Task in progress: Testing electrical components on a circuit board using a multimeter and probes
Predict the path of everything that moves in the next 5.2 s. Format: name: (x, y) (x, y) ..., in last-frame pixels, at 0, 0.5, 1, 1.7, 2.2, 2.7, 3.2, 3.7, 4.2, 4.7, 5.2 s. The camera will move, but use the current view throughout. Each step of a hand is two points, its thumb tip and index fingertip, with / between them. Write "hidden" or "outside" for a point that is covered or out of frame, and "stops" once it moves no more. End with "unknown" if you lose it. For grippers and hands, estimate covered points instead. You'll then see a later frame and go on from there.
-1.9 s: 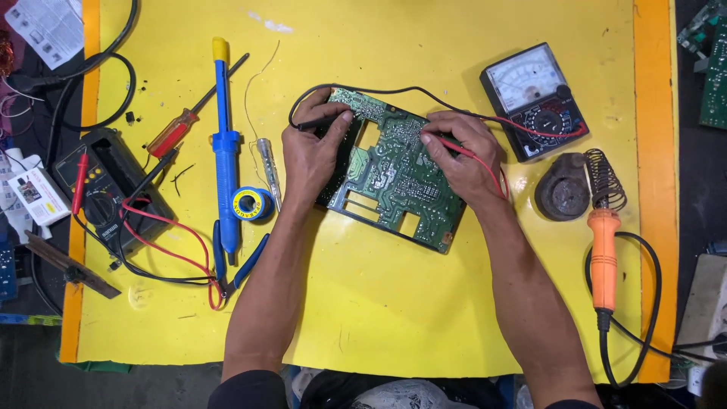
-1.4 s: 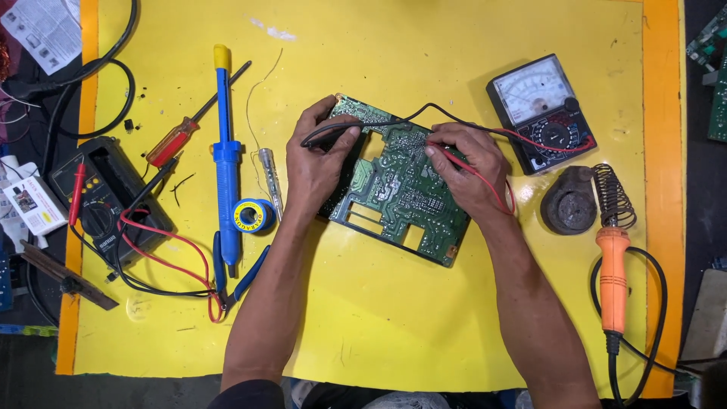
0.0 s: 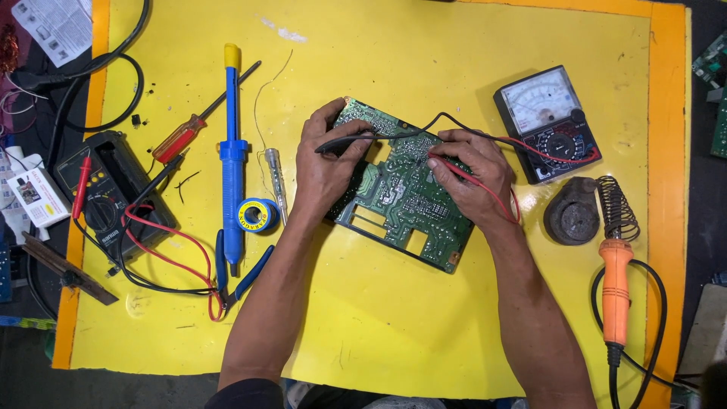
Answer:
black multimeter probe: (340, 142) (341, 142) (337, 140) (338, 137) (335, 138) (339, 139) (334, 137) (334, 139) (384, 157) (384, 164) (386, 164)
red multimeter probe: (454, 169) (454, 169) (457, 167) (460, 167) (462, 168) (461, 167) (441, 195) (438, 195) (459, 165) (455, 177) (456, 176)
left hand: (371, 138)/(368, 127) (373, 137)/(368, 126) (365, 132)/(362, 122) (363, 130)/(361, 120) (364, 130)/(361, 119) (365, 132)/(362, 120) (361, 128)/(359, 118) (359, 131)/(358, 121) (395, 155)/(397, 143) (404, 161)/(403, 148) (404, 162)/(404, 148)
right hand: (430, 160)/(432, 152) (430, 160)/(432, 152) (434, 157)/(434, 150) (434, 156)/(441, 154) (434, 157)/(440, 154) (435, 155)/(439, 154) (411, 185)/(414, 181) (408, 191)/(409, 183) (436, 155)/(444, 148) (431, 162)/(438, 158) (435, 164)/(438, 161)

